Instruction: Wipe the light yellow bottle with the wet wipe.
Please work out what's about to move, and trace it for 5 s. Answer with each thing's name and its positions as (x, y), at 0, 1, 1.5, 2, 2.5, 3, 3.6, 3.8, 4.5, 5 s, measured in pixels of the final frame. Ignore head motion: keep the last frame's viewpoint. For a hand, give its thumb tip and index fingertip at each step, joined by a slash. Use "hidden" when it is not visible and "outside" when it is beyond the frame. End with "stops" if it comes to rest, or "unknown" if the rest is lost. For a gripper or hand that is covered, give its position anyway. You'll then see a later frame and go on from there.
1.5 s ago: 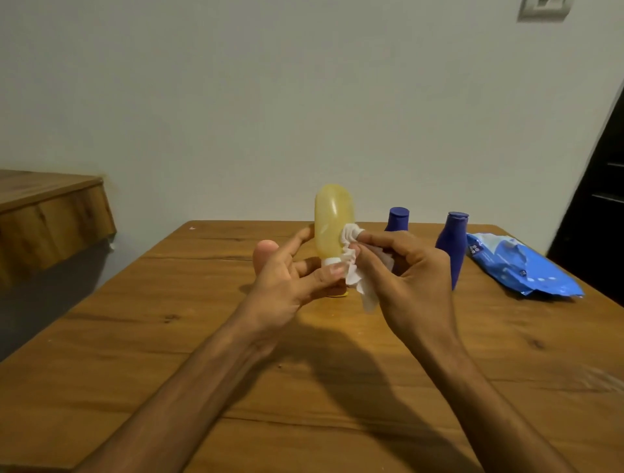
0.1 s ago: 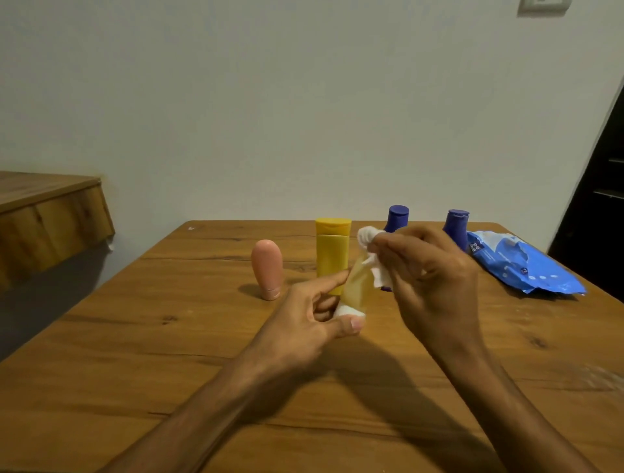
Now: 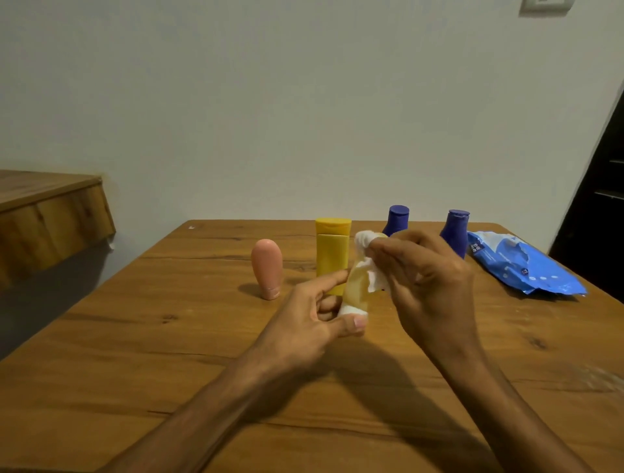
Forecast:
light yellow squeeze bottle with white cap: (358, 285) (360, 248) (345, 254) (362, 280) (353, 282) (357, 270) (338, 250) (351, 268) (358, 287) (339, 250)
crumpled white wet wipe: (371, 257) (353, 278) (361, 273) (386, 252) (365, 264) (383, 255) (361, 288) (381, 268) (377, 263) (356, 287)
left hand: (360, 320)/(352, 270) (356, 306)/(354, 267) (350, 296)/(351, 267) (357, 319)/(356, 279) (356, 318)/(359, 281) (358, 303)/(354, 266) (340, 281)/(349, 263) (352, 301)/(355, 274) (362, 320)/(361, 279) (344, 285)/(341, 261)
right hand: (375, 256)/(371, 238) (360, 277)/(356, 259) (368, 264)/(364, 246) (392, 243)/(389, 228) (369, 262)/(361, 244) (389, 245)/(389, 230) (354, 274)/(352, 260) (379, 252)/(380, 238) (380, 255)/(374, 235) (356, 278)/(351, 261)

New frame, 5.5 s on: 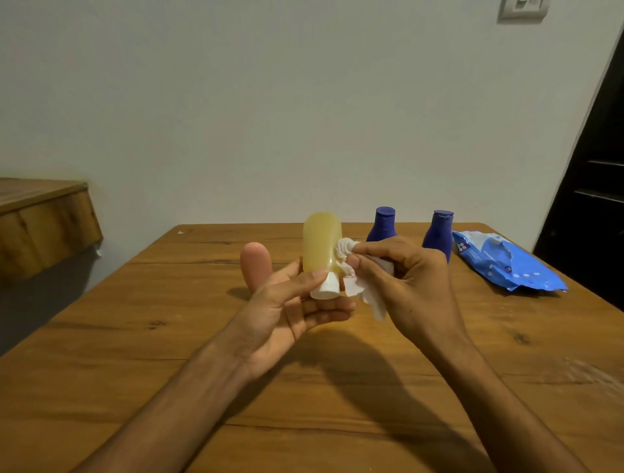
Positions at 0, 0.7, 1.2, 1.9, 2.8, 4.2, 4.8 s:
light yellow squeeze bottle with white cap: (322, 252) (329, 245) (325, 240) (330, 245) (342, 263) (343, 273) (345, 250)
crumpled white wet wipe: (353, 273) (343, 271) (341, 277) (339, 282) (352, 269) (344, 272) (332, 280)
left hand: (330, 276)/(341, 262) (340, 290)/(328, 253) (326, 275)/(335, 263) (331, 279)/(343, 276) (347, 295)/(356, 291) (344, 298)/(352, 299) (339, 294)/(351, 294)
right hand: (353, 256)/(351, 245) (347, 260)/(343, 245) (343, 268)/(338, 251) (342, 273)/(337, 254) (353, 259)/(347, 240) (347, 266)/(341, 248) (338, 281)/(331, 266)

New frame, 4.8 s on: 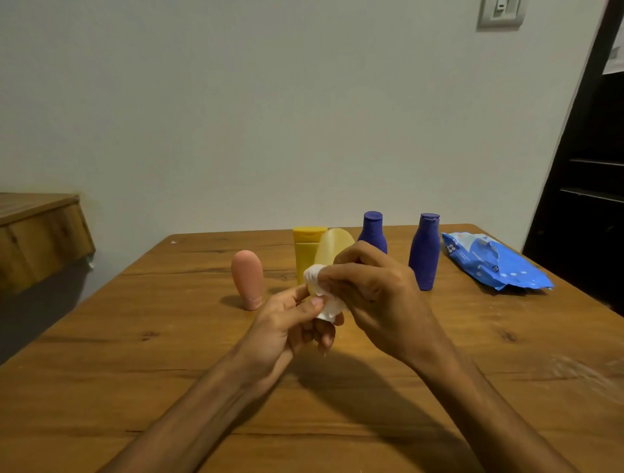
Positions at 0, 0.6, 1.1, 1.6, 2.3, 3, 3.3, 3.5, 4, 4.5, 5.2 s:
light yellow squeeze bottle with white cap: (331, 256) (316, 257) (341, 287) (334, 292) (336, 284) (329, 269) (316, 256) (304, 250) (278, 265) (279, 261) (278, 259)
crumpled white wet wipe: (320, 286) (336, 276) (360, 256) (337, 274) (352, 259) (351, 263) (331, 282) (327, 289) (327, 277) (312, 287) (304, 291)
left hand: (327, 299)/(340, 299) (314, 285)/(332, 289) (336, 313)/(347, 320) (338, 313)/(343, 319) (336, 307)/(345, 311) (328, 290)/(339, 299) (317, 278)/(337, 283) (302, 270)/(324, 272) (291, 260)/(297, 271) (291, 264)/(293, 268) (288, 262)/(290, 270)
right hand: (326, 287)/(319, 272) (338, 267)/(332, 251) (366, 246)/(361, 230) (338, 264)/(330, 249) (356, 251)/(351, 231) (355, 252)/(350, 235) (332, 270)/(325, 257) (329, 277)/(320, 265) (329, 266)/(328, 246) (315, 282)/(315, 267) (306, 292)/(305, 279)

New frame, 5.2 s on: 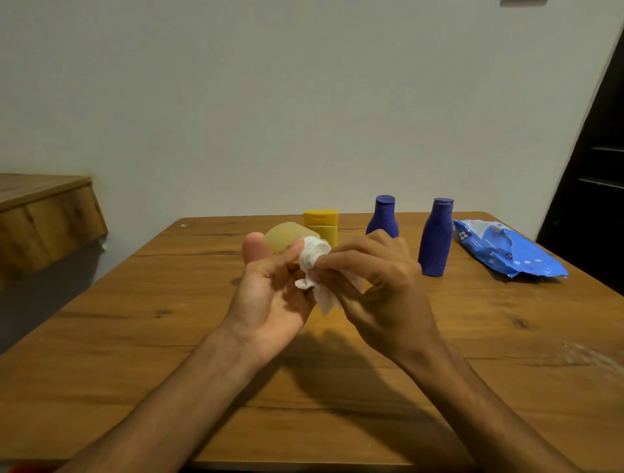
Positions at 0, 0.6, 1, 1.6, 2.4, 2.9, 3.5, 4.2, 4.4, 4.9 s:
light yellow squeeze bottle with white cap: (291, 238) (288, 243) (290, 242) (291, 236) (217, 241) (212, 262) stops
crumpled white wet wipe: (316, 270) (325, 270) (318, 277) (329, 264) (268, 276) (238, 291) (233, 300) (225, 302) (213, 303) (287, 289)
left hand: (300, 242)/(303, 248) (301, 243)/(316, 252) (305, 245)/(313, 255) (312, 256)/(330, 258) (242, 263)/(229, 237) (220, 283)/(207, 247) (225, 282)/(207, 244) (211, 296)/(195, 249) (199, 297)/(186, 253) (260, 276)/(256, 271)
right hand: (318, 271)/(317, 259) (330, 258)/(330, 249) (317, 271)/(320, 258) (337, 253)/(327, 238) (266, 264)/(261, 255) (235, 280)/(235, 272) (233, 291)/(231, 279) (222, 294)/(218, 282) (209, 295)/(205, 283) (287, 278)/(283, 268)

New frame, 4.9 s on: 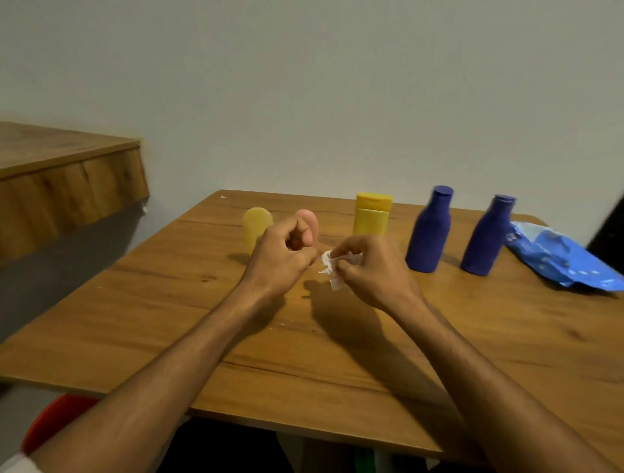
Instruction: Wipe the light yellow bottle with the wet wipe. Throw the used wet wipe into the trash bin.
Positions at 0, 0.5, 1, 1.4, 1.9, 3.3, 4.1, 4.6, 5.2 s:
crumpled white wet wipe: (332, 269) (538, 309) (606, 358) (573, 307) (589, 351) (590, 359) stops
dark blue bottle: (488, 236) (488, 236) (488, 236) (488, 236) (488, 236) (472, 196) (462, 203) (465, 198) (465, 198)
left hand: (310, 253)/(308, 248) (490, 284)/(500, 269) (497, 264)/(504, 243) (486, 190)/(498, 169) (491, 196)/(499, 177) (479, 175)/(472, 174) (466, 184)/(465, 175) (435, 166)/(440, 171) (437, 209)/(432, 205)
right hand: (336, 258)/(332, 248) (542, 296)/(532, 297) (573, 333)/(573, 318) (559, 274)/(570, 267) (578, 323)/(584, 313) (478, 182)/(486, 178) (465, 191)/(472, 184) (484, 177)/(481, 172) (443, 209)/(438, 205)

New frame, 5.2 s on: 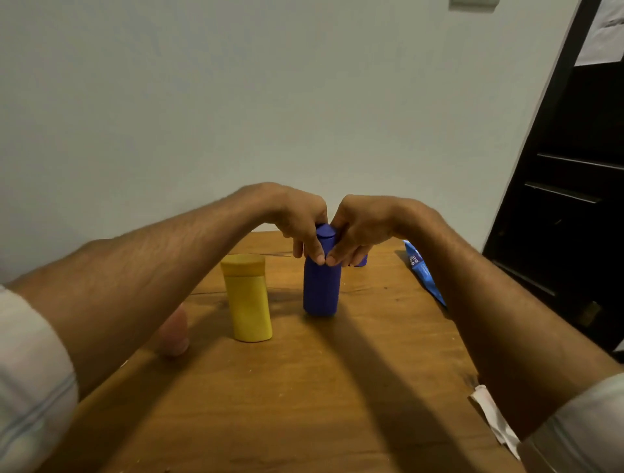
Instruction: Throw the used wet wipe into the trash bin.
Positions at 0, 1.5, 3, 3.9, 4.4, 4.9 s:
dark blue bottle: (322, 276) (295, 234) stops
bright yellow flat bottle: (248, 297) (248, 297) (240, 241) (211, 245) stops
pink squeeze bottle: (173, 334) (173, 334) (173, 334) (173, 334) (160, 300) (169, 253)
left hand: (325, 257)/(323, 249) (267, 211)/(277, 203) (240, 223)/(236, 218) (147, 280)/(175, 272) (159, 283)/(163, 278) (171, 241)/(170, 229)
right hand: (328, 259)/(327, 250) (319, 214)/(322, 200) (251, 223)/(253, 211) (191, 244)/(193, 245) (172, 276)/(169, 272) (178, 234)/(180, 230)

